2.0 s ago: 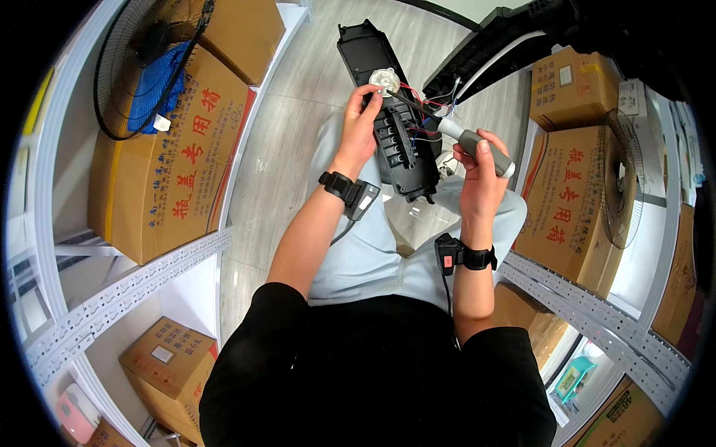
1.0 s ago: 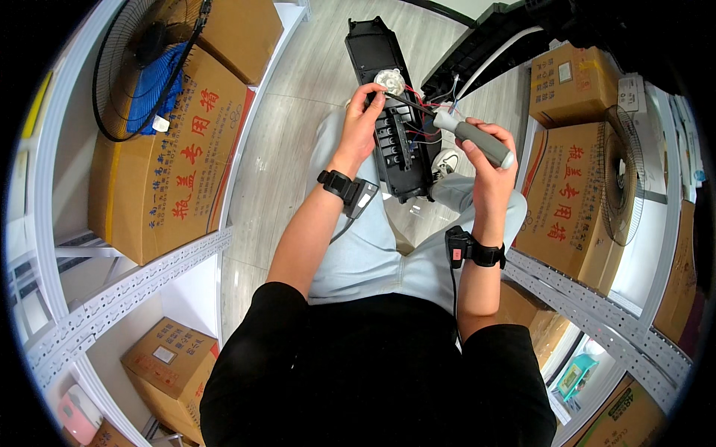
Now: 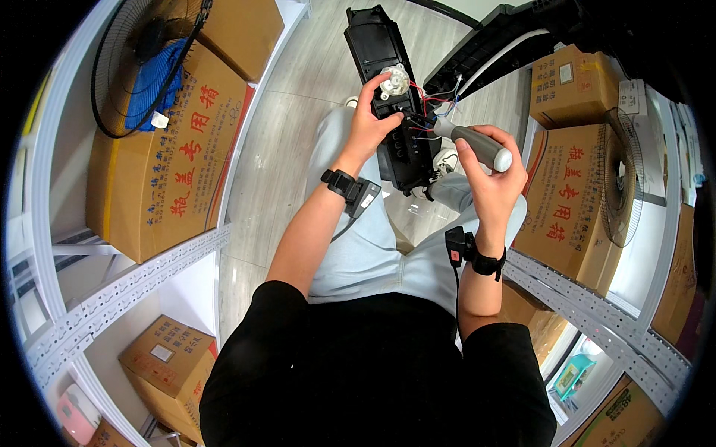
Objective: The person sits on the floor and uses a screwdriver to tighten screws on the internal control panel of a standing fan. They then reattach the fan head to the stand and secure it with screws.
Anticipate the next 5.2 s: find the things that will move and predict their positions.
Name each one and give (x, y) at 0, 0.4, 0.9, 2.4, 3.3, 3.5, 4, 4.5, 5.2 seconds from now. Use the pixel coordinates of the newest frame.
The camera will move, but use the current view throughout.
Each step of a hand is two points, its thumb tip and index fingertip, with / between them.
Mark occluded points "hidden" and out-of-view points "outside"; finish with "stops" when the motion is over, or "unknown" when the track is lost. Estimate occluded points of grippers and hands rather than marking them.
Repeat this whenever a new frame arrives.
gray-handled screwdriver: (456, 133) (450, 131) (454, 126) (452, 123) (456, 126) (453, 124) stops
right hand: (460, 141)/(476, 131) (453, 138)/(471, 125) (459, 137)/(484, 116) (464, 125)/(491, 108) (468, 126)/(493, 106) (465, 128)/(489, 109) (469, 120)/(491, 107) (469, 130)/(482, 105) (458, 126)/(485, 114)

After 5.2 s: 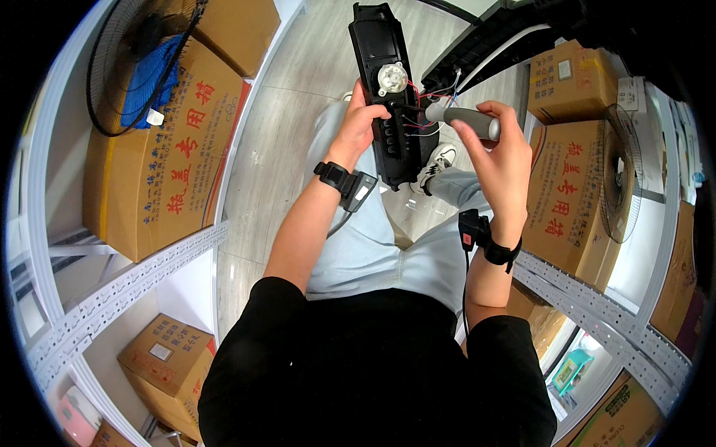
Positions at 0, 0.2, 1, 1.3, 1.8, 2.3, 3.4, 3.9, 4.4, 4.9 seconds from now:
gray-handled screwdriver: (447, 115) (452, 115) (448, 114) (446, 113) (447, 114) (448, 112) (445, 85) (460, 110) (459, 113) (459, 117)
left hand: (388, 114)/(381, 72) (387, 114)/(382, 73) (385, 114)/(377, 73) (386, 114)/(377, 72) (383, 113)/(374, 70) (384, 114)/(376, 73) (394, 97)/(374, 64) (379, 83)/(379, 72) (375, 83)/(378, 77) (371, 81)/(374, 77)
right hand: (456, 119)/(483, 107) (461, 119)/(490, 108) (458, 119)/(480, 107) (456, 124)/(478, 114) (460, 125)/(482, 113) (459, 119)/(482, 109) (455, 99)/(477, 87) (481, 121)/(493, 114) (479, 122)/(489, 116) (478, 127)/(489, 120)

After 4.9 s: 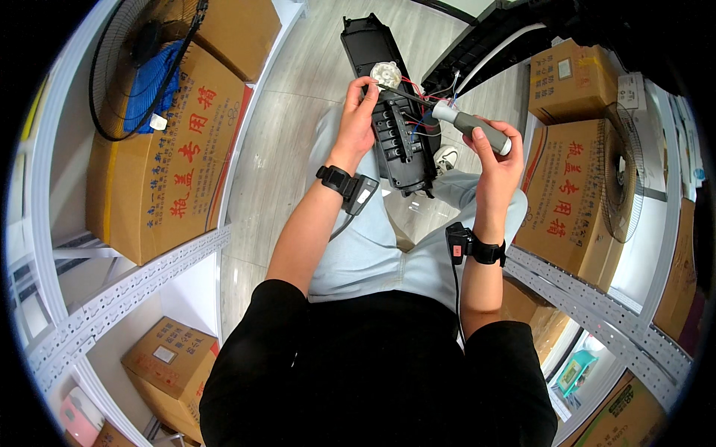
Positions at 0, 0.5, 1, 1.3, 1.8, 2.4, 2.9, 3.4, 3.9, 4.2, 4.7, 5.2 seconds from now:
gray-handled screwdriver: (459, 120) (459, 121) (458, 121) (458, 122) (483, 177) (465, 173) (456, 170) (458, 170) (461, 169) (459, 169) (463, 166) (462, 164)
left hand: (372, 85)/(375, 81) (370, 87)/(373, 81) (370, 87)/(372, 81) (375, 88)/(377, 77) (397, 106)/(357, 59) (396, 106)/(357, 59) (395, 105)/(357, 60) (394, 106)/(360, 60) (394, 108)/(364, 61) stops
right hand: (478, 128)/(489, 122) (480, 130)/(489, 122) (471, 137)/(489, 125) (469, 143)/(487, 130) (494, 187)/(514, 173) (475, 185)/(492, 170) (457, 173)/(484, 156) (464, 177)/(489, 152) (473, 168)/(496, 149) (470, 175)/(496, 156) (475, 168)/(495, 153) (471, 168)/(490, 155)

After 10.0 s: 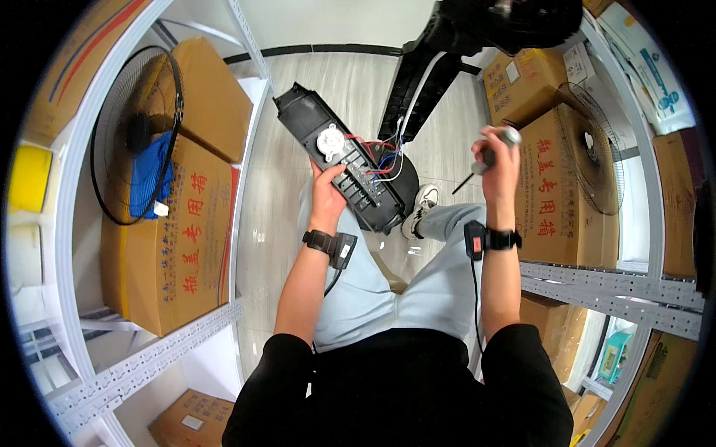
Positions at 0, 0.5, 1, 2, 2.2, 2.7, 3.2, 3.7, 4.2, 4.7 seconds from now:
gray-handled screwdriver: (488, 159) (412, 169) (410, 171) (403, 168) (408, 174) (398, 169) (420, 159) (424, 155) (429, 148) (425, 140)
black fan control panel: (341, 159) (338, 162) (351, 164) (354, 151) (354, 152) (355, 136) (381, 116) (386, 104) (381, 100) (388, 101)
black pedestal fan stand with motor: (422, 87) (422, 87) (422, 87) (422, 87) (422, 87) (422, 87) (422, 87) (410, 85) (401, 85) (410, 83)
left hand: (344, 168)/(326, 137) (322, 168)/(342, 150) (323, 167)/(361, 153) (360, 169)/(374, 151) (361, 172)/(371, 154) (387, 164)/(366, 137) (415, 149)/(370, 113) (426, 133)/(365, 105) stops
right hand: (493, 135)/(490, 132) (391, 161)/(389, 159) (391, 166)/(388, 153) (387, 167)/(388, 156) (388, 167)/(386, 167) (384, 170)/(389, 155) (411, 168)/(405, 143) (415, 162)/(411, 135) (416, 149)/(416, 139) (413, 138)/(415, 136)

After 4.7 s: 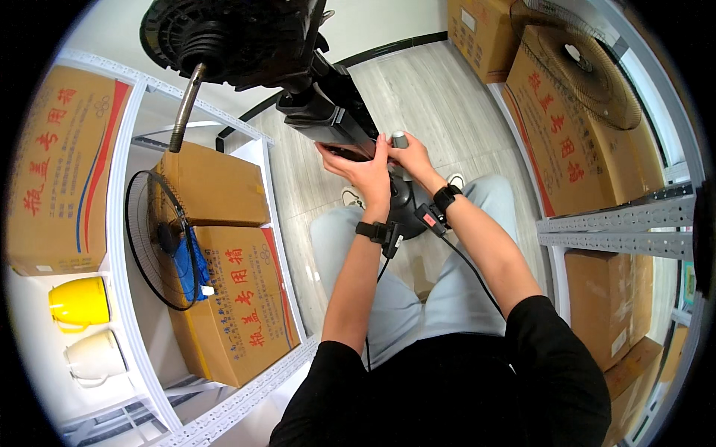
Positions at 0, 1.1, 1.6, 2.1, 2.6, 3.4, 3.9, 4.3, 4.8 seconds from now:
gray-handled screwdriver: (399, 143) (380, 121) (380, 115) (380, 110) (378, 104) (400, 154) (392, 156) (391, 155) (386, 148)
black fan control panel: (339, 130) (334, 122) (333, 115) (334, 115) (336, 118) (339, 132) (324, 143) stops
black pedestal fan stand with motor: (340, 107) (330, 105) (330, 100) (330, 98) (334, 102) (335, 118) (326, 127) stops
left hand: (384, 138)/(315, 145) (375, 134)/(319, 136) (374, 125)/(317, 134) (375, 124)/(317, 131) (373, 142)/(313, 122) (362, 169)/(347, 147) (358, 174)/(349, 159) (360, 176)/(355, 162) (362, 175)/(358, 159)
right hand: (385, 148)/(389, 144) (355, 125)/(365, 100) (355, 120)/(367, 98) (355, 114)/(370, 87) (354, 117)/(357, 87) (389, 167)/(386, 143) (384, 168)/(376, 150) (382, 167)/(377, 147) (378, 162)/(374, 134)

